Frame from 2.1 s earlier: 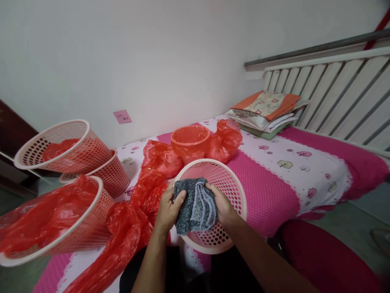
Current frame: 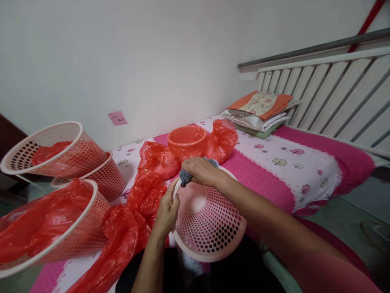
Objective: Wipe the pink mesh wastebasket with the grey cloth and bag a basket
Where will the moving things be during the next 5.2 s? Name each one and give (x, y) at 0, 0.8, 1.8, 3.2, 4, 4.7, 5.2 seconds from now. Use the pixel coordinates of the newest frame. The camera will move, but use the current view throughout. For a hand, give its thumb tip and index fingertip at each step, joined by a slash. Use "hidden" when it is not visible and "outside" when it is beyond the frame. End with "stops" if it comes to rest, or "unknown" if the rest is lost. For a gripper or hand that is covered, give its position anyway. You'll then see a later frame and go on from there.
grey cloth: (190, 173) (194, 172) (204, 167) (229, 196) (208, 174) (206, 170) (216, 184)
empty pink mesh wastebasket: (208, 212) (207, 213) (205, 211) (198, 205) (198, 209) (198, 206) (194, 203)
left hand: (179, 195)/(181, 177) (178, 196)/(181, 177) (175, 195)/(177, 176) (171, 191)/(169, 178) (173, 199)/(180, 183) (174, 193)/(175, 182) (170, 193)/(172, 182)
right hand: (186, 176)/(186, 174) (193, 176)/(196, 169) (188, 174)/(187, 171) (226, 185)/(227, 182) (189, 180)/(190, 177) (199, 174)/(203, 169) (209, 177)/(212, 173)

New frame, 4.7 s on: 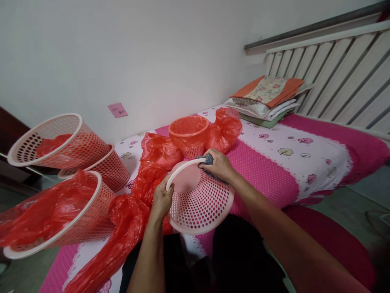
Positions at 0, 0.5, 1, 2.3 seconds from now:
grey cloth: (208, 160) (218, 174) (219, 193) (223, 202)
empty pink mesh wastebasket: (199, 195) (196, 193) (192, 188) (194, 184)
left hand: (175, 183)/(176, 173) (172, 183)/(173, 173) (168, 182)/(167, 172) (168, 185)/(169, 172)
right hand: (200, 164)/(205, 160) (210, 167)/(214, 163) (217, 182)/(220, 179) (224, 193)/(224, 184)

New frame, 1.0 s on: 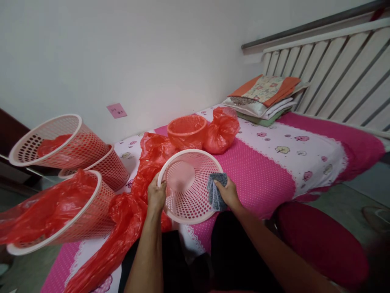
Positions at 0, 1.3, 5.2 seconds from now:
grey cloth: (216, 190) (220, 199) hidden
empty pink mesh wastebasket: (190, 186) (191, 182) (203, 194)
left hand: (166, 180)/(165, 171) (166, 183)/(167, 171) (175, 191)/(181, 173)
right hand: (215, 180)/(218, 177) (221, 190)/(221, 182) unknown

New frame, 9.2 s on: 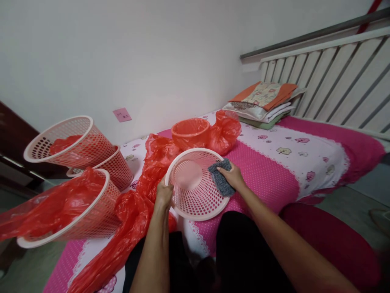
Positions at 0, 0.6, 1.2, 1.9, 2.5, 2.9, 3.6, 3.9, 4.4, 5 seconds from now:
grey cloth: (222, 177) (215, 197) (223, 178) (222, 176) (217, 198) (212, 204) (214, 191) (208, 198) (204, 199) (200, 210)
empty pink mesh wastebasket: (197, 184) (195, 180) (197, 190) (197, 187) (196, 184) (195, 182) (190, 175) (189, 174) (193, 176) (191, 179)
left hand: (174, 186)/(176, 174) (173, 186)/(174, 173) (174, 182)/(175, 172) (175, 179)/(174, 173) (173, 178)/(173, 173) (172, 177)/(171, 173) (164, 179)/(165, 178) (166, 181)/(166, 180) (170, 174)/(169, 172) (187, 187)/(184, 183)
right hand: (218, 166)/(220, 162) (217, 187)/(217, 186) (219, 171)/(217, 162) (219, 171)/(222, 170) (220, 189)/(219, 189) (214, 197)/(210, 198) (215, 185)/(214, 185) (208, 192)/(207, 192) (201, 199)/(202, 194) (203, 204)/(202, 196)

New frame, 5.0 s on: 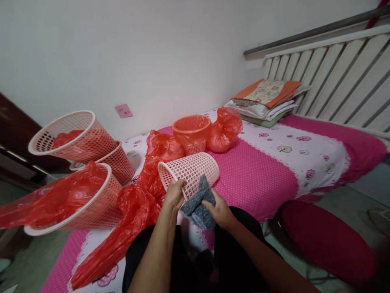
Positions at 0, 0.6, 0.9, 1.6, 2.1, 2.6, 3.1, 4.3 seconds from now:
grey cloth: (199, 204) (204, 180) (189, 179) (198, 185) (234, 173) (196, 172) (195, 166) (203, 178)
left hand: (187, 182)/(184, 178) (178, 168)/(188, 171) (179, 169)/(188, 169) (193, 181)/(191, 175) (184, 170)/(188, 171) (177, 172)/(185, 167) (179, 173)/(185, 166) (178, 169)/(188, 168)
right hand: (202, 199)/(201, 191) (214, 171)/(213, 160) (188, 184)/(187, 167) (198, 175)/(199, 172) (234, 161)/(235, 160) (188, 187)/(179, 177) (189, 176)/(180, 164) (198, 198)/(191, 184)

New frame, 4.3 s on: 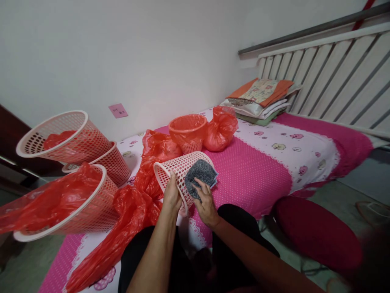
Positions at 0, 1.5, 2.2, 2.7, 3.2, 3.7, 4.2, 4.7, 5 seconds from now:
grey cloth: (200, 177) (196, 150) (182, 165) (191, 176) (191, 166) (208, 159) (217, 156) (213, 169) (199, 173)
empty pink mesh wastebasket: (186, 175) (186, 176) (184, 173) (184, 172) (191, 168) (194, 179) (195, 177) (193, 176) (193, 174)
left hand: (175, 168)/(185, 168) (179, 174)/(186, 177) (169, 172)/(177, 168) (175, 171)/(183, 171) (176, 172)/(186, 170) (180, 172)/(191, 174) (180, 167)/(192, 168) (176, 163)/(190, 164) (175, 166)/(187, 167)
right hand: (196, 196)/(189, 183) (197, 152)/(195, 150) (178, 180)/(171, 171) (187, 200)/(179, 187) (190, 190)/(181, 179) (204, 172)/(199, 159) (218, 161)/(216, 156) (206, 173)/(201, 167) (188, 177)/(180, 167)

